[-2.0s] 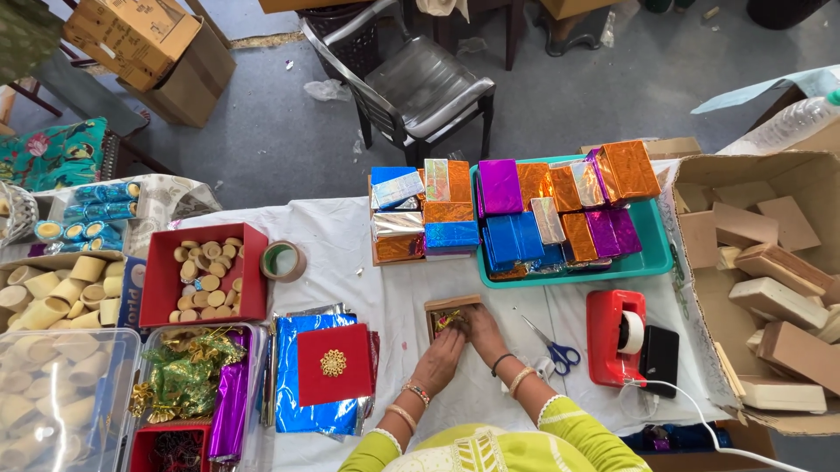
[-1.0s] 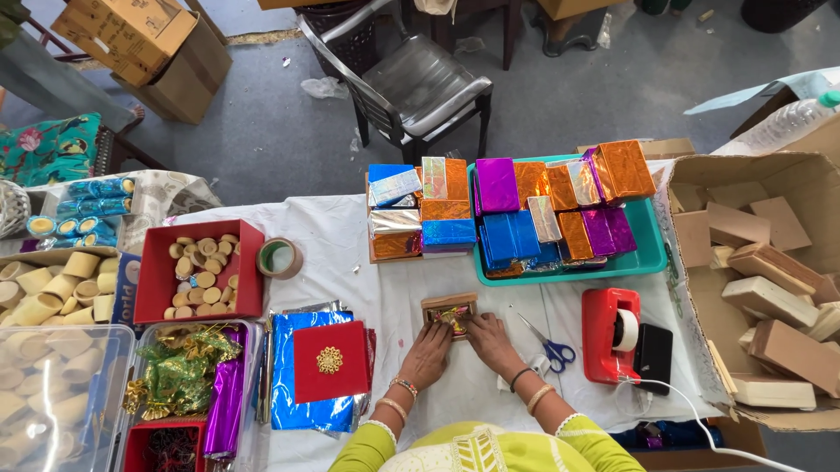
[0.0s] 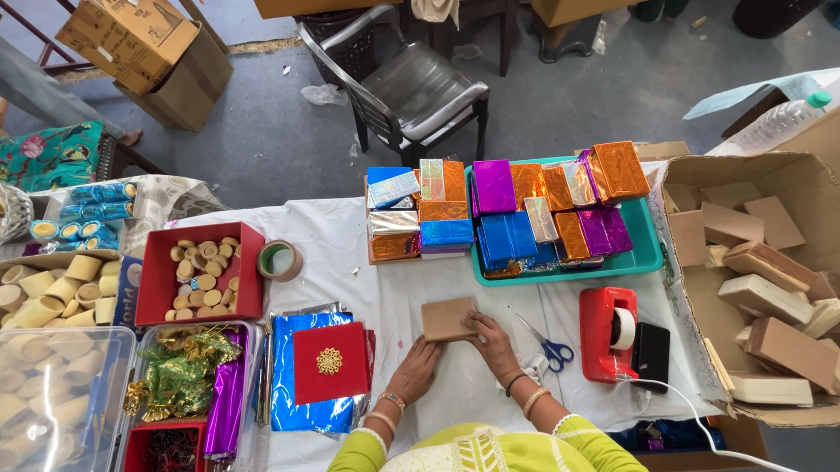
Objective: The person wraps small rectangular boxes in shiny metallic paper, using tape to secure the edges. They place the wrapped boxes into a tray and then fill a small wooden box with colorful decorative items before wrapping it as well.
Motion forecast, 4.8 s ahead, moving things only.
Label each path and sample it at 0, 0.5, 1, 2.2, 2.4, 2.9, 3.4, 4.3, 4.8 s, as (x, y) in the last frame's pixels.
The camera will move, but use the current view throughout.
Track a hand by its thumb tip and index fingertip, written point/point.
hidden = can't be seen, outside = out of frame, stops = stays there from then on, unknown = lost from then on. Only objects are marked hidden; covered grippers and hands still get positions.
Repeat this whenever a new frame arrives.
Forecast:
white cardboard box: hidden hidden hidden outside outside outside (160, 343) (161, 334) (161, 334)
orange and silver foil sheet: hidden hidden hidden hidden hidden hidden hidden (183, 297) (183, 315)
bunch of crumpled foil sheets: hidden hidden hidden outside outside outside (162, 344) stops
flat brown cardboard piece: hidden hidden hidden outside outside outside (162, 377) (149, 371) (149, 371)
left hand: (429, 368)/(442, 338) (437, 343)/(441, 316) (428, 347)/(441, 322) outside outside outside (242, 379)/(243, 375) (248, 315)/(217, 314) (166, 346)/(162, 348)
right hand: (467, 337)/(464, 317) (471, 341)/(463, 322) (466, 341)/(464, 314) (472, 359)/(477, 334) (474, 360)/(478, 334) (476, 360)/(481, 335) (478, 359)/(484, 335) (480, 359)/(484, 335) (472, 347)/(475, 333)

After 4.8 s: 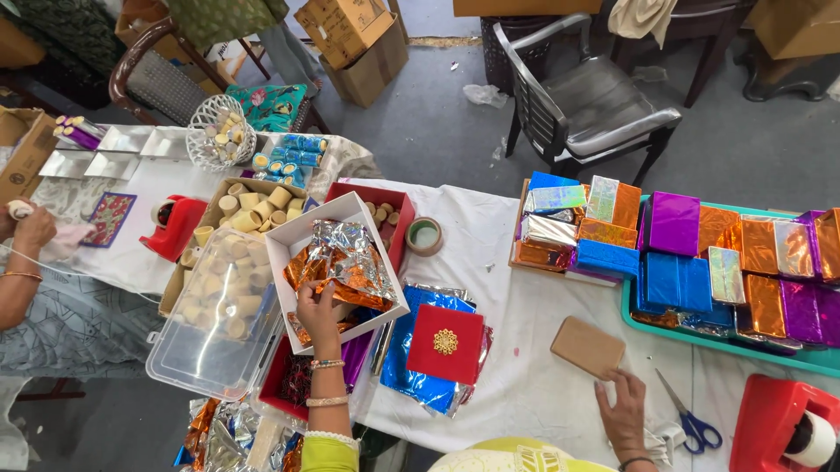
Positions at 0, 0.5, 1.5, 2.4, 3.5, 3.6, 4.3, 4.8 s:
orange and silver foil sheet: (348, 262) (350, 254) (384, 260) (378, 257) (364, 268) (357, 272) (398, 272) (447, 255)
left hand: (330, 283)/(326, 284) (376, 295)/(372, 291) (390, 298)/(383, 289) (392, 301)/(379, 279) (359, 288)/(356, 288) (343, 289)/(341, 288) (408, 309)/(388, 290) (404, 316)/(388, 294)
right hand: (596, 386)/(603, 373) (451, 317)/(444, 311) (419, 260)/(412, 260) (418, 270)/(412, 267) (405, 255)/(410, 252) (409, 253)/(414, 250) (406, 265)/(402, 253) (496, 259)/(499, 236)

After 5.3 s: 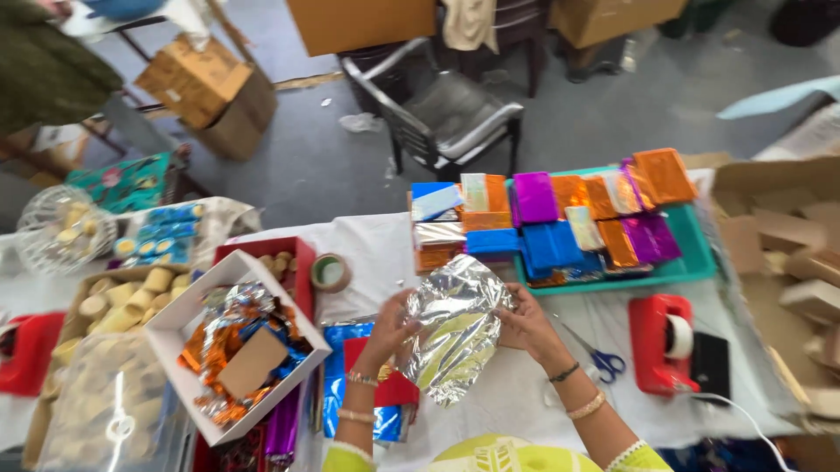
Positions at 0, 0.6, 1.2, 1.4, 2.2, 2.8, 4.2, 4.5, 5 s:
small brown wooden box: (500, 324) (500, 324) (500, 324) (500, 324) (500, 324) hidden hidden hidden (516, 332)
orange and silver foil sheet: (455, 325) (494, 346) (454, 340) (448, 330) (450, 330) (477, 347) (481, 336) (487, 345) (468, 340)
left hand: (419, 323)/(410, 297) (446, 334)/(445, 335) (454, 362)/(456, 354) (446, 360)/(451, 344) (446, 359)/(453, 343) (436, 354)/(439, 344) (448, 352)/(443, 348) (483, 365)/(486, 337) (484, 359)/(483, 349)
right hand: (498, 310)/(501, 288) (549, 305)/(549, 294) (526, 309)/(512, 294) (497, 324)/(497, 297) (501, 333)/(498, 319) (519, 340)/(518, 319) (519, 315)/(524, 327) (519, 317)/(521, 324) (529, 337)/(530, 316)

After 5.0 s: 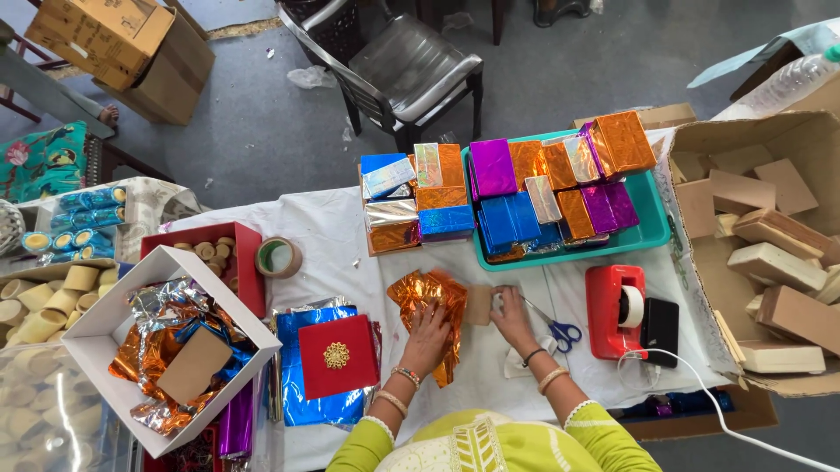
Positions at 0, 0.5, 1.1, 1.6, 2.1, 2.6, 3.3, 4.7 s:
small brown wooden box: (478, 305) (481, 306) (486, 308) (447, 296) stops
orange and silver foil sheet: (429, 319) (442, 314) (444, 309) (445, 308) (445, 309) (444, 285) stops
left hand: (446, 336)/(444, 327) (452, 336)/(457, 310) (447, 340)/(462, 320) (451, 370)/(455, 350) (426, 357)/(430, 349) (424, 319)/(422, 317) (420, 310)/(418, 310) (414, 312)/(410, 305)
right hand: (490, 310)/(491, 290) (491, 321)/(481, 286) (497, 343)/(502, 283) (466, 318)/(450, 271) (469, 325)/(446, 278) (465, 323)/(463, 302) (478, 303)/(485, 291) (481, 298)/(484, 300)

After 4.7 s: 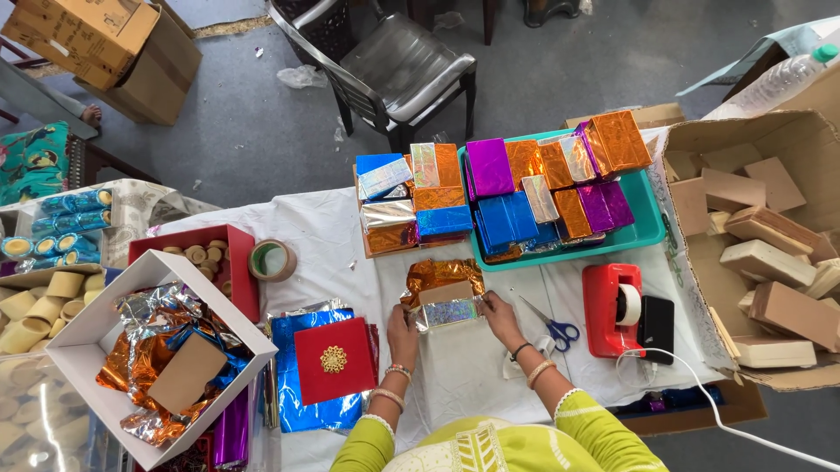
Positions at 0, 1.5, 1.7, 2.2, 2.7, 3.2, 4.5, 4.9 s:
left hand: (412, 316)/(409, 310) (444, 328)/(447, 308) (443, 328)/(447, 308) (431, 319)/(433, 303) (433, 316)/(439, 293) stops
right hand: (479, 301)/(482, 303) (428, 270)/(431, 264) (432, 280)/(434, 277) (454, 306)/(438, 293) (452, 318)/(442, 299) (473, 290)/(456, 276) (473, 294)/(474, 285) (453, 308)/(447, 290)

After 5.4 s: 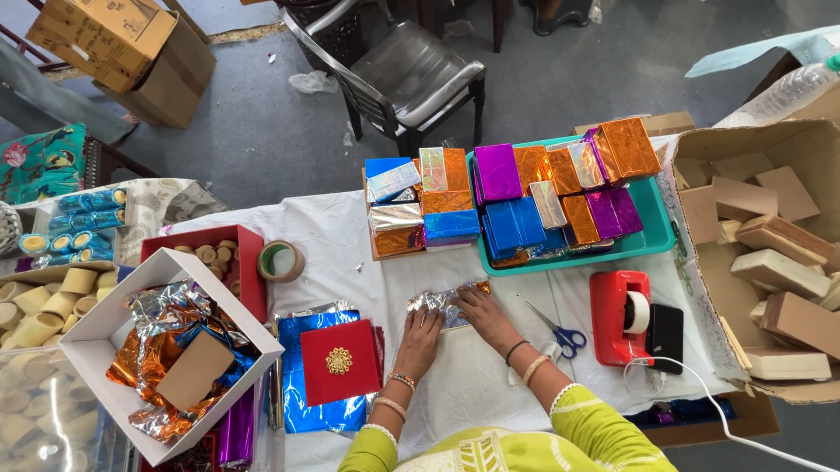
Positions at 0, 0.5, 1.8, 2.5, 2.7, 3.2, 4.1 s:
orange and silver foil sheet: (449, 307) (449, 302) (437, 324) stops
bunch of crumpled foil sheets: (176, 357) (176, 357) (176, 357) (175, 336) (177, 336) (171, 337) (167, 334)
left hand: (434, 332)/(442, 312) (421, 324)/(413, 315) (255, 405)/(253, 401) (163, 357)/(148, 352) (158, 357)/(148, 359) (119, 347)/(117, 342) (144, 347)/(143, 347)
right hand: (460, 316)/(450, 299) (466, 311)/(477, 289) (461, 332)/(447, 283) (468, 332)/(450, 284) (467, 334)/(451, 285) (464, 335)/(449, 285) (435, 314)/(433, 287)

